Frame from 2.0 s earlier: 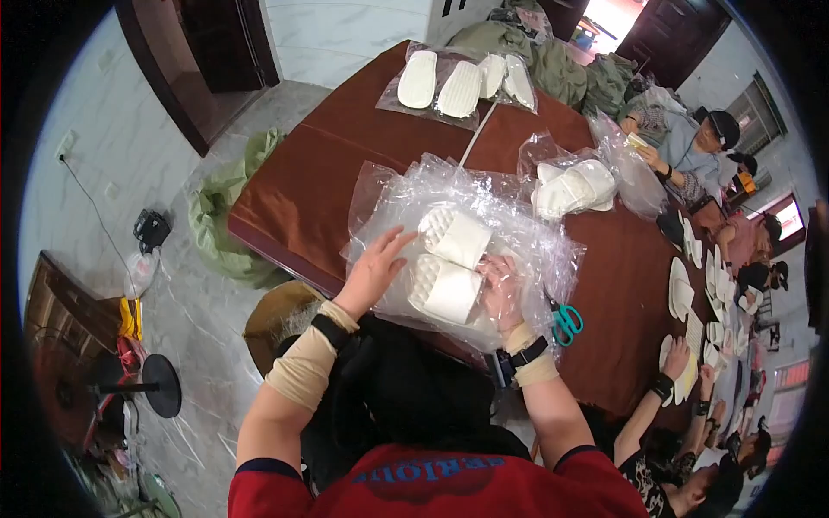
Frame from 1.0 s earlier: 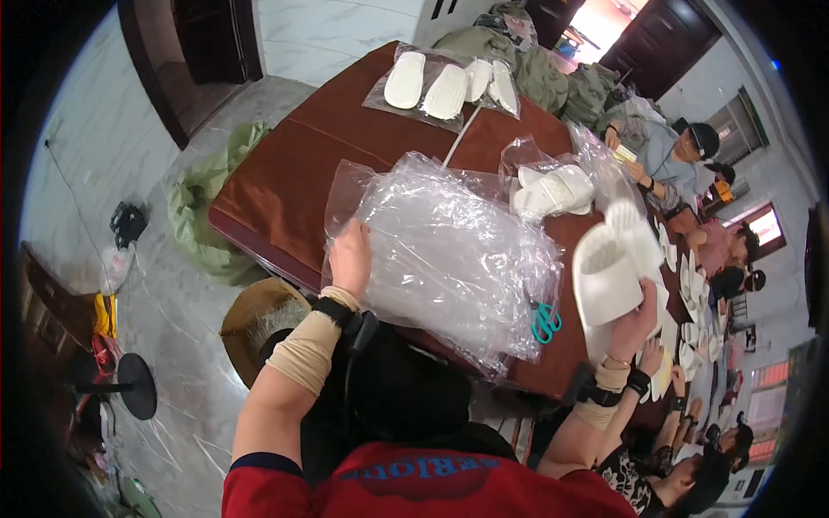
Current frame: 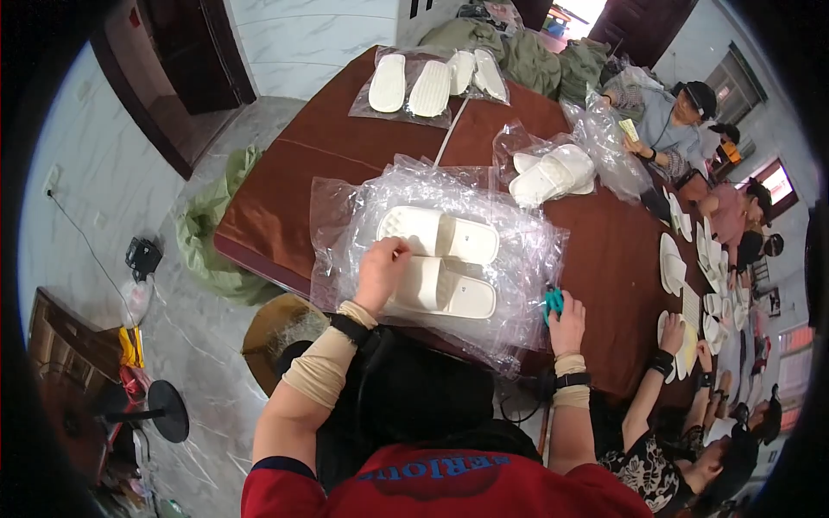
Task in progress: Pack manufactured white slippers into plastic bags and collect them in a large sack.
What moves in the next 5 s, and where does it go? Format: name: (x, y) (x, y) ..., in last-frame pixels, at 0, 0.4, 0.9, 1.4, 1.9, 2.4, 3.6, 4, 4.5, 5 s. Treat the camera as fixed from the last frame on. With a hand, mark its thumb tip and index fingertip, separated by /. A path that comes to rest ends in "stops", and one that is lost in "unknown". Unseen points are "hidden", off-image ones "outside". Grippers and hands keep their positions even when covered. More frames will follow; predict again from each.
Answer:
white slipper: (438, 289) (438, 289) (438, 289) (438, 289) (438, 289) (438, 289) (438, 289) (438, 289) (438, 289) (391, 302)
teal-handled scissors: (553, 302) (498, 278) (455, 262) (556, 294) (566, 315) (566, 315) (394, 285) (405, 291) (524, 286) (569, 314)
left hand: (406, 255)/(404, 248) (406, 252)/(403, 250) (416, 250)/(410, 248) (350, 222)/(354, 227) (361, 233)/(366, 237) (344, 220)/(350, 220) (368, 223)/(374, 224) unknown
right hand: (557, 313)/(565, 292) (509, 296)/(505, 265) (467, 272)/(465, 252) (558, 294)/(564, 273) (429, 260)/(428, 253) (497, 259)/(496, 255) (409, 295)/(401, 267) (422, 298)/(415, 273) (527, 299)/(531, 275) (424, 287)/(425, 279)

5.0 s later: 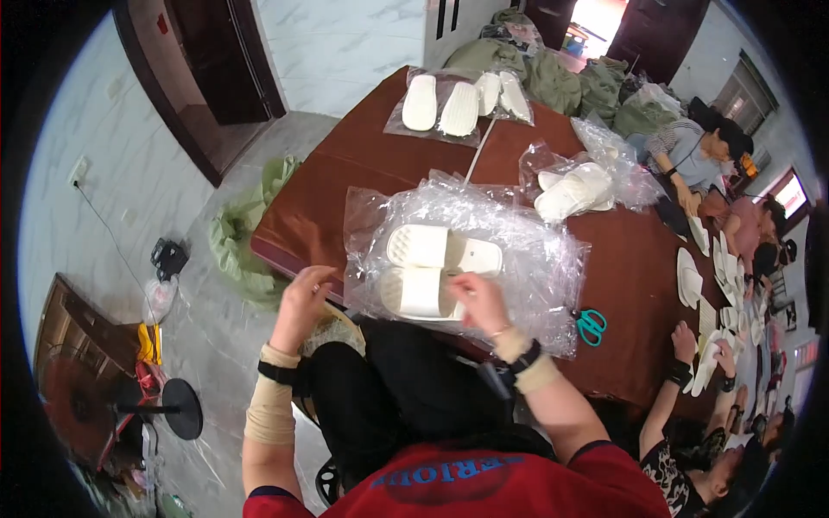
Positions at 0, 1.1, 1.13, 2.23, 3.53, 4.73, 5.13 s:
white slipper: (444, 250) (502, 210) (529, 207) (625, 248) stops
white slipper: (429, 294) (514, 231) (538, 228) (628, 261) stops
white slipper: (573, 193) (573, 193) (573, 193) (573, 193) (566, 181) (466, 274) (462, 273)
white slipper: (554, 180) (554, 180) (554, 180) (554, 180) (569, 160) (484, 228) (483, 231)
clear plastic bag: (456, 278) (451, 281) (455, 281) (479, 280) (481, 275) hidden hidden
clear plastic bag: (562, 181) (562, 181) (562, 181) (562, 181) (567, 172) (464, 268) (462, 270)
left hand: (329, 290)/(332, 272) (374, 280)/(374, 251) (376, 276)/(374, 247) (389, 239)/(391, 238) (432, 268)/(435, 237) (421, 265)/(425, 237) (419, 261)/(428, 237)
right hand: (452, 292)/(454, 285) (530, 255)/(536, 248) (557, 254)/(563, 248) (561, 291)/(569, 271) (590, 144)/(589, 150) (515, 306)/(525, 274) (513, 319)/(520, 299)

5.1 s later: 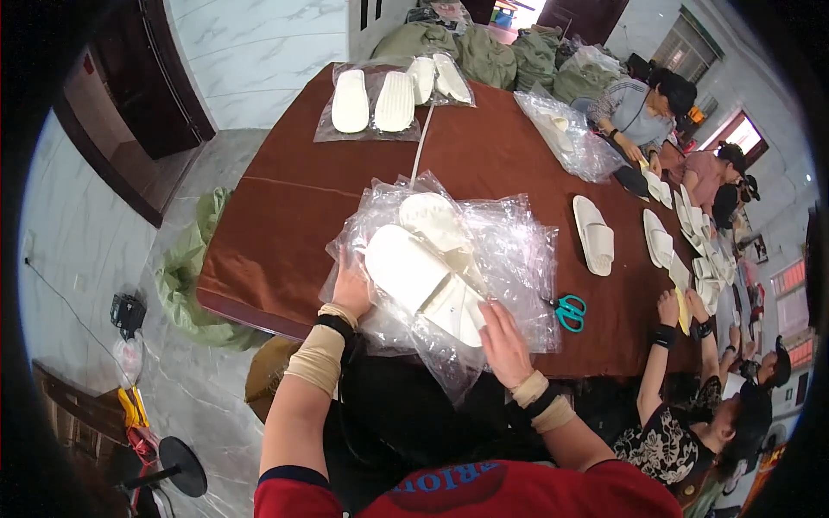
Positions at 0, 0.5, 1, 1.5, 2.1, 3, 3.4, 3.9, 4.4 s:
white slipper: (425, 282) (409, 306) (447, 308) (445, 298) (485, 309) (605, 235) (467, 315) stops
white slipper: (440, 236) (439, 239) (432, 250) (442, 241) (479, 256) (559, 253) (436, 258) stops
clear plastic bag: (425, 282) (418, 278) (432, 279) (434, 278) (441, 285) stops
left hand: (377, 278)/(381, 249) (388, 281)/(390, 252) (389, 286)/(387, 257) (359, 264)/(359, 258) (383, 269)/(371, 234) (385, 267)/(372, 234) (382, 271)/(373, 238) (351, 249)/(357, 236) (418, 305)/(424, 294)
right hand: (490, 325)/(494, 304) (452, 304)/(461, 275) (445, 277)/(431, 262) (455, 266)/(440, 256) (502, 280)/(489, 277) (650, 226)/(644, 213) (503, 300)/(496, 284) (564, 322)/(562, 300) (552, 313)/(554, 287)

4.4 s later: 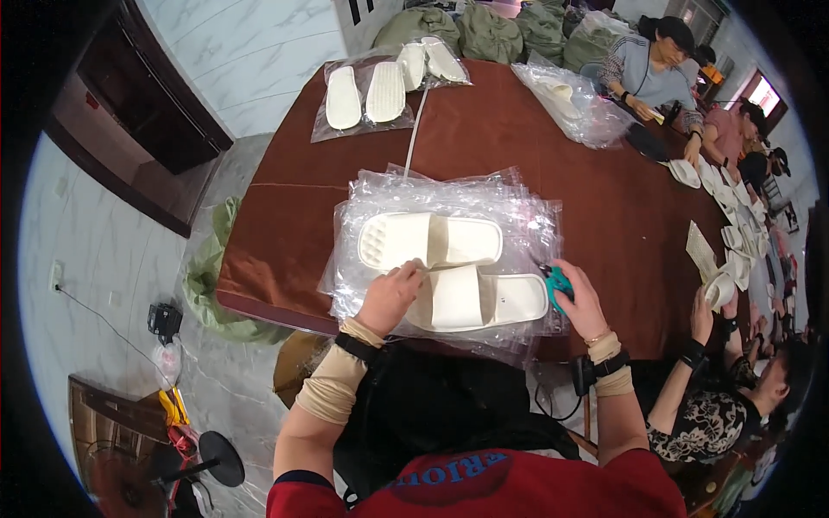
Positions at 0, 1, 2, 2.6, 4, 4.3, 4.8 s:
teal-handled scissors: (554, 281) (470, 281) (468, 268) (459, 259) (569, 294) (576, 281) (583, 279)
left hand: (416, 290)/(421, 278) (422, 279)/(417, 276) (426, 284)/(421, 279) (426, 287)/(423, 283) (252, 358)/(255, 360) (294, 343)/(290, 327) (399, 284)/(405, 272)
right hand: (558, 292)/(558, 264) (478, 311)/(495, 257) (472, 284)/(489, 247) (465, 274)/(485, 237) (571, 278)/(571, 271) (575, 295)/(583, 269) (579, 292)/(587, 266)

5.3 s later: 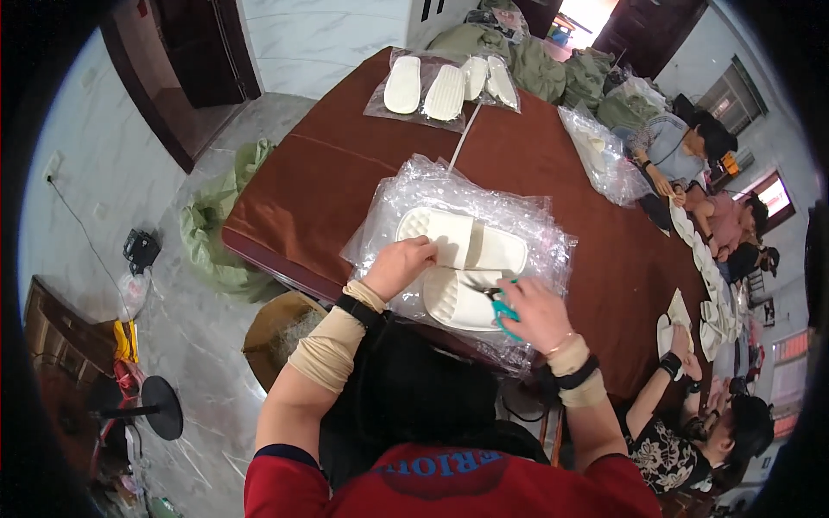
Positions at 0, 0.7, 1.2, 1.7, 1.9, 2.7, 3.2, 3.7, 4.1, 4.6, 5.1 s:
white slipper: (474, 302) (474, 302) (483, 302) (521, 277) (462, 254) (644, 271) stops
white slipper: (462, 243) (462, 243) (462, 243) (462, 243) (477, 251) (646, 259) stops
white slipper: (403, 84) (403, 84) (403, 84) (403, 84) (403, 84) (403, 84) (403, 84) (432, 99) (492, 152) stops
white slipper: (444, 93) (444, 93) (444, 93) (444, 93) (444, 93) (444, 93) (444, 93) (455, 109) (515, 138) stops
teal-handled scissors: (500, 304) (574, 311) (587, 316) stops
clear plastic bag: (420, 91) (420, 91) (420, 91) (420, 91) (420, 91) (420, 91) (420, 89) (443, 103) (602, 141) (517, 190) (517, 190)
left hand: (432, 262)/(430, 259) (300, 260)/(301, 257) (377, 283)/(382, 253) (395, 259)/(394, 232) (391, 260)/(398, 235) (402, 262)/(412, 231) (416, 269)/(419, 236) (416, 272)/(419, 238) (412, 263)/(415, 232) (414, 251)/(414, 225) (416, 212)/(419, 223)
right hand: (508, 314)/(510, 281) (574, 305)/(583, 291) (494, 295)/(493, 290) (529, 299)/(530, 288) (491, 283)/(490, 271) (569, 192)/(571, 183) (430, 125)/(420, 109) (497, 90)/(496, 88) (626, 97)/(624, 92) (405, 235)/(399, 234) (594, 180)/(601, 171)

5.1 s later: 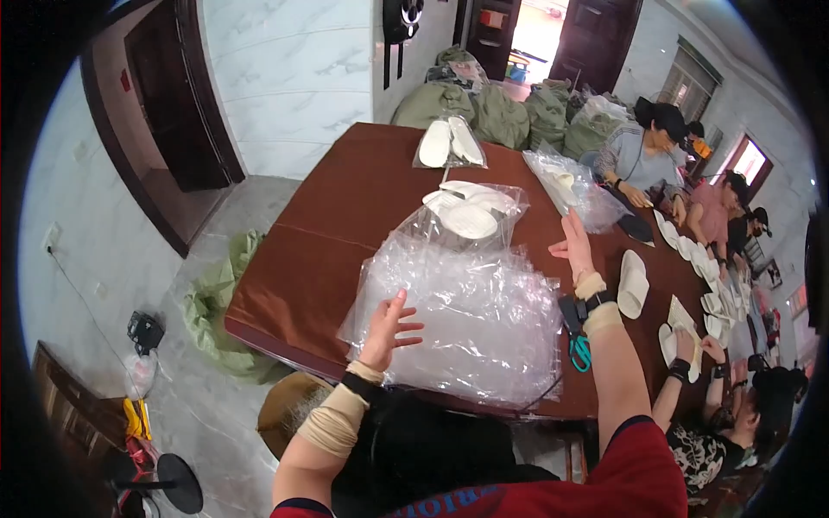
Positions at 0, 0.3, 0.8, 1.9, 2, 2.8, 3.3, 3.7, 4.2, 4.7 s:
white slipper: (460, 215) (460, 215) (460, 215) (460, 215) (460, 215) (460, 215) (460, 215) (460, 215) (463, 217) (507, 188)
clear plastic bag: (464, 227) (451, 224) (451, 228) (428, 278) (435, 286) (463, 324) (460, 327) (457, 329) stops
left hand: (399, 291)/(405, 299) (408, 294)/(408, 298) (412, 290)/(412, 278) (401, 325)/(413, 316) (399, 324)/(408, 317) (391, 316)/(405, 302) (409, 308)/(405, 281) (426, 332)/(435, 293) (427, 351)/(428, 314) (430, 347)/(428, 310)
right hand: (564, 221)/(569, 209) (501, 217)/(506, 192) (505, 243)/(499, 208) (480, 336)/(492, 310) (480, 336)/(493, 310) (546, 316)/(544, 297) unknown

